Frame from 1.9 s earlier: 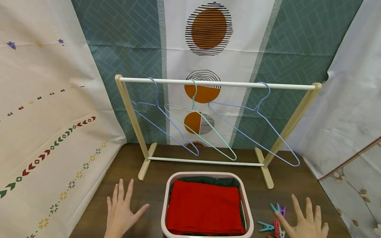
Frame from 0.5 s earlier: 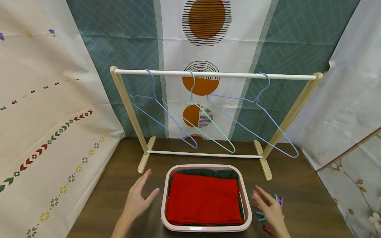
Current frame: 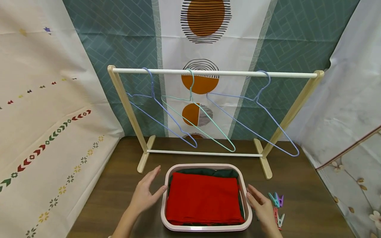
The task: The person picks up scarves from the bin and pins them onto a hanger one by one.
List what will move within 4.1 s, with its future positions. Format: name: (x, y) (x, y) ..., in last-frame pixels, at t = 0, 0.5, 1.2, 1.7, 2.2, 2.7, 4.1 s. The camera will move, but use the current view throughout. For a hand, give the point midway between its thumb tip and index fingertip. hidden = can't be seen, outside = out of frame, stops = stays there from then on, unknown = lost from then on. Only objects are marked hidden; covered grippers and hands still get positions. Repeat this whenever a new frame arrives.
left hand: (161, 177) (168, 177) (176, 177) (178, 178) (179, 180) (180, 178) (182, 184)

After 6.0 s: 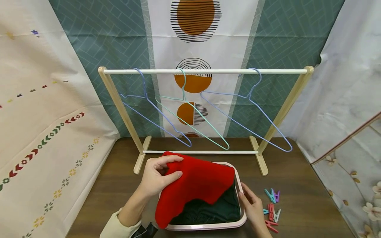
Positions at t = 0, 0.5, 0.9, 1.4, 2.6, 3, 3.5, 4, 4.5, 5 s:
red scarf: (193, 182) (190, 174) (190, 172) (192, 173) (192, 178) (192, 180) stops
left hand: (179, 167) (174, 158) (173, 156) (176, 157) (180, 161) (180, 162) (180, 164) stops
right hand: (239, 188) (239, 188) (239, 188) (240, 187) (270, 148) (276, 132) (277, 122) (272, 128) (269, 136) (276, 135)

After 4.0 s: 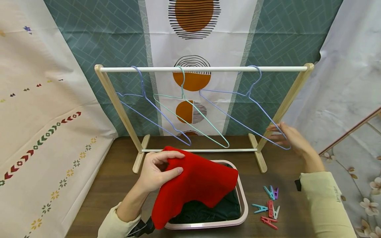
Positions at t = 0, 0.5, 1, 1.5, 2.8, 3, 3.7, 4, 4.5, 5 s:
red scarf: (192, 180) (192, 181) (193, 182) (196, 182) (200, 181) (202, 184) (209, 183) (204, 176) (200, 174) (201, 174)
blue wire hanger: (246, 109) (246, 110) (251, 106) (262, 112) (244, 139) (242, 140) (234, 142) (233, 144) (230, 143) (231, 141)
left hand: (180, 164) (181, 165) (181, 165) (183, 164) (184, 164) (184, 164) (189, 160) (187, 152) (193, 141) (196, 145)
right hand: (272, 127) (269, 134) (276, 133) (290, 146) (280, 167) (277, 168) (268, 173) (270, 177) (267, 176) (266, 174)

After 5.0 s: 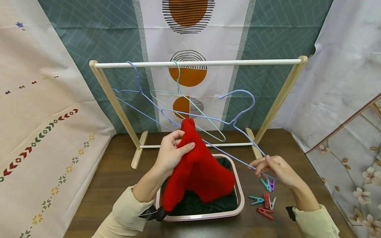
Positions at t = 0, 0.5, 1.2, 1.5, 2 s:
red scarf: (196, 167) (197, 173) (211, 167) (215, 154) (218, 138)
blue wire hanger: (225, 134) (229, 134) (218, 141) (217, 139) (221, 133)
left hand: (191, 139) (194, 139) (198, 125) (198, 110) (191, 96)
right hand: (260, 166) (263, 167) (261, 172) stops

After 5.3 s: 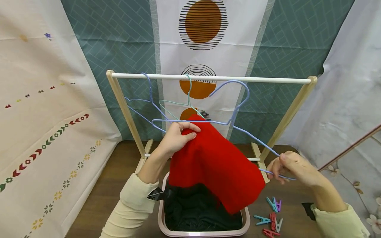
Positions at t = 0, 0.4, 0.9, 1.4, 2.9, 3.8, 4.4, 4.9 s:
red scarf: (213, 165) (217, 170) (212, 139) (225, 150) (213, 159) (218, 164) stops
blue wire hanger: (227, 136) (220, 137) (219, 140) (220, 137) (221, 135) (226, 132) (225, 130) (223, 136)
left hand: (197, 133) (203, 128) (188, 104) (198, 112) (201, 159) (199, 147) (202, 162) (202, 153)
right hand: (277, 167) (270, 171) (269, 177) (269, 172) (275, 170) (276, 170) (276, 169) (272, 170)

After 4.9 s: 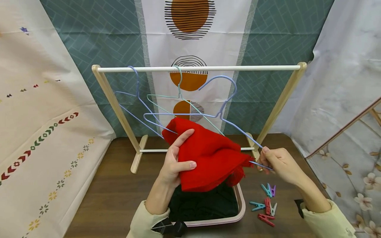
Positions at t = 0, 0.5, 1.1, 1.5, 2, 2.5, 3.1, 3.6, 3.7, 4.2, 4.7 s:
red scarf: (207, 155) (201, 154) (199, 148) (199, 145) (201, 143) (208, 149) (215, 157) (218, 156) (219, 157) (220, 165) (215, 165)
blue wire hanger: (214, 128) (222, 125) (223, 124) (224, 120) (224, 119) (223, 119) (231, 115) (227, 118) (225, 120) (223, 128) (226, 126)
left hand: (193, 146) (173, 143) (163, 146) (171, 169) (214, 157) (216, 151) (210, 176) (160, 157) (160, 150) (174, 143) (173, 149)
right hand: (263, 159) (274, 159) (276, 160) (278, 156) (276, 157) (273, 159) (285, 156) (288, 154) (287, 155) (288, 156) (292, 157)

